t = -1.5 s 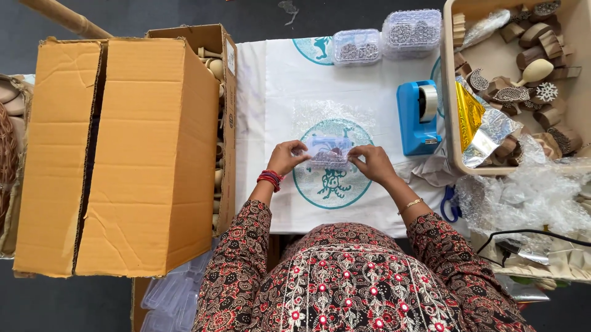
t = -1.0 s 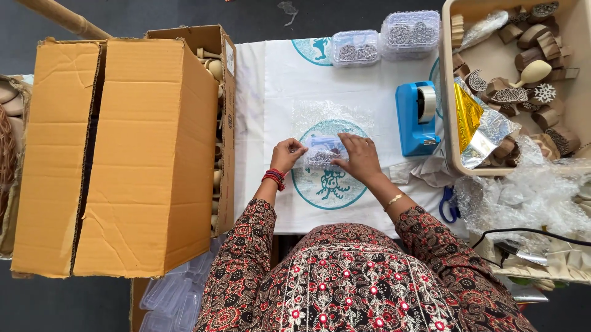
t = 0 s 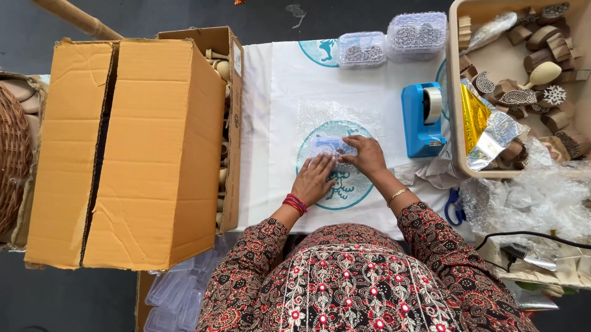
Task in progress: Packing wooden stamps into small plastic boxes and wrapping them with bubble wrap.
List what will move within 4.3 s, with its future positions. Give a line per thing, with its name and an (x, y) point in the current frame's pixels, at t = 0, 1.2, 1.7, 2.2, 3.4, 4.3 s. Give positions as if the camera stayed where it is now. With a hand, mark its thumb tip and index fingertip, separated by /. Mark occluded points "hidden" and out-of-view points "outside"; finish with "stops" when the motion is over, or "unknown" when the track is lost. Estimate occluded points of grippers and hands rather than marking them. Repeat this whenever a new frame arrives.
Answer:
strip of clear tape: hidden (437, 126) (433, 132) (433, 142) (336, 148) (337, 140)
left hand: (336, 180)/(335, 159) (336, 172)/(334, 154) (335, 174)/(333, 154) (336, 176)/(333, 154) (324, 171)/(338, 154) (323, 176)/(334, 154)
right hand: (339, 160)/(343, 139) (440, 131)/(441, 133) (439, 140)/(441, 142) (436, 144)/(437, 145) (337, 149)/(337, 146) (335, 142)/(345, 133)

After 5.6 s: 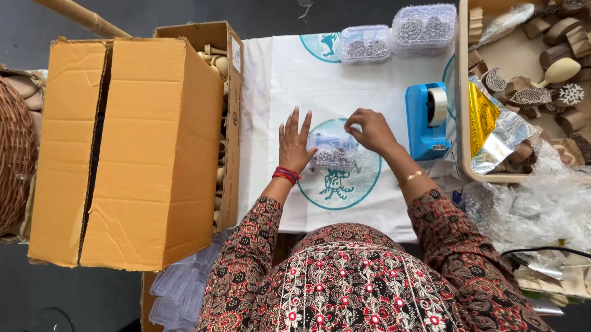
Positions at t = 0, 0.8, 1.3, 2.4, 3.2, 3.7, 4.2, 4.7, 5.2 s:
small clear plastic box of stamps: (333, 151) (329, 151) (328, 148) (330, 151) (321, 144) (333, 155) (328, 152) (332, 158) (334, 152)
bubble wrap sheet: (338, 134) (332, 146) (332, 144) (334, 146) (324, 142) (334, 153) stops
left hand: (318, 149)/(309, 111) (308, 151)/(313, 149) (306, 158)/(311, 155) (328, 166)/(325, 160) (307, 164)/(299, 157) (332, 178)/(323, 138) (354, 179)/(346, 145) (332, 151)/(315, 127) (338, 165)/(315, 141)
right hand: (348, 130)/(347, 129) (335, 175)/(331, 143) (338, 161)/(334, 152) (336, 167)/(334, 157) outside outside unknown

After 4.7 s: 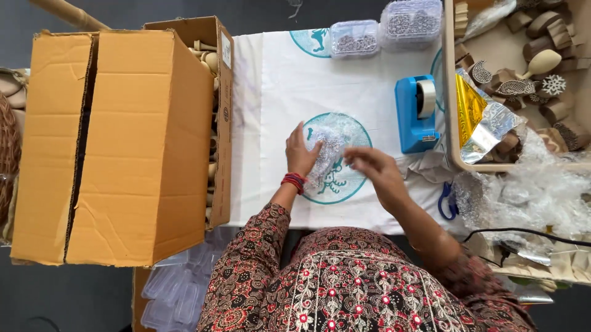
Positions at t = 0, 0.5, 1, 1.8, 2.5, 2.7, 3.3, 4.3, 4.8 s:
left hand: (325, 145)/(308, 123) (331, 158)/(308, 136) (328, 143)/(320, 127) (321, 143)/(323, 140) (326, 152)/(328, 143) (322, 151)/(325, 139) (322, 147)/(323, 145) (327, 146)/(324, 129) (328, 150)/(323, 133)
right hand: (356, 169)/(348, 161) (333, 149)/(341, 143) (329, 156)/(337, 143) (338, 154)/(336, 137) (339, 151)/(335, 143) (340, 148)/(333, 135) (338, 145)/(331, 141) (332, 149)/(329, 148) (330, 149)/(331, 130)

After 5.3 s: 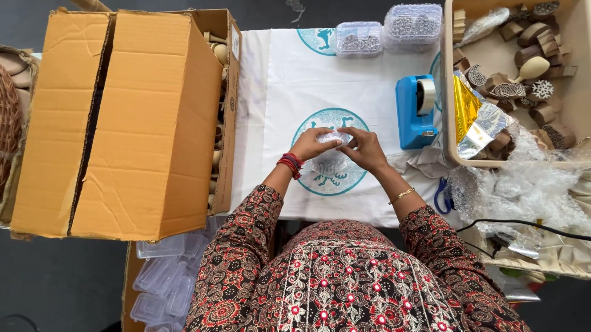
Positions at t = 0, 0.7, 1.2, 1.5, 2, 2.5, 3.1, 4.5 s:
strip of clear tape: hidden hidden hidden hidden hidden (431, 117) (429, 136) (344, 138)
right hand: (337, 149)/(337, 131) (338, 148)/(340, 130) (337, 149)/(338, 128) (337, 149)/(337, 127) (433, 119)/(436, 120) (435, 123)/(433, 126) (424, 141)/(427, 141) (332, 140)/(352, 138)

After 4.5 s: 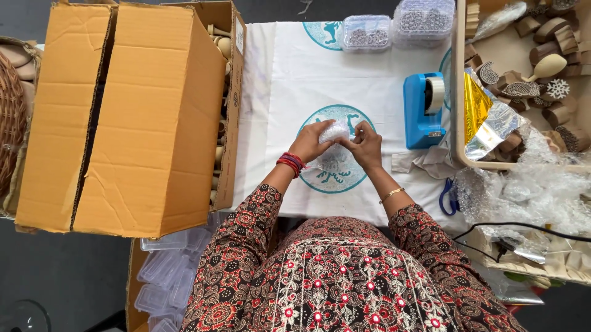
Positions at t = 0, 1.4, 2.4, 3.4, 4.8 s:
small clear plastic box of stamps: (333, 136) (348, 135) (344, 143) (349, 138) (346, 143)
bubble wrap sheet: (333, 139) (349, 137) (341, 142) (347, 138) (346, 143)
left hand: (335, 141)/(335, 118) (339, 155)/(325, 123) (336, 142)/(317, 116) (339, 143)/(333, 129) (341, 144)/(342, 131)
right hand: (336, 137)/(358, 135) (355, 139)/(353, 128) (344, 157)/(349, 134) (347, 138)/(350, 136) (358, 140)/(354, 133)

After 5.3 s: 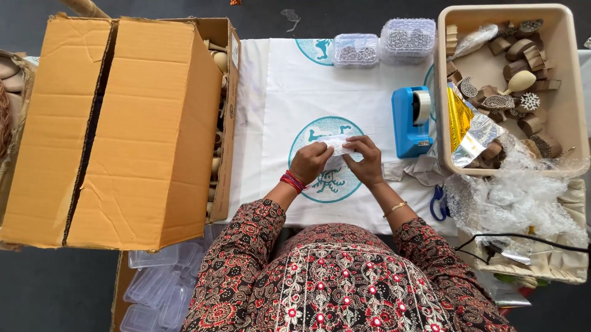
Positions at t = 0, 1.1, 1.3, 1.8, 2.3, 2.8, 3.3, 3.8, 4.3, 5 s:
strip of clear tape: hidden hidden hidden hidden hidden (423, 125) (421, 147) (409, 149) (348, 140) (342, 139)
left hand: (328, 152)/(330, 148) (334, 155)/(328, 143) (333, 158)/(327, 142) (330, 152)/(326, 141) (328, 152)/(324, 138) (327, 156)/(321, 140) (327, 156)/(320, 141) (328, 152)/(321, 141) (328, 150)/(320, 140) (328, 150)/(321, 136)
right hand: (346, 152)/(345, 145) (338, 153)/(340, 136) (339, 152)/(341, 134) (342, 152)/(339, 133) (408, 124)/(410, 120) (425, 131)/(427, 131) (423, 144)/(423, 145) (404, 153)/(410, 144) (341, 146)/(353, 133) (339, 144)/(348, 140)

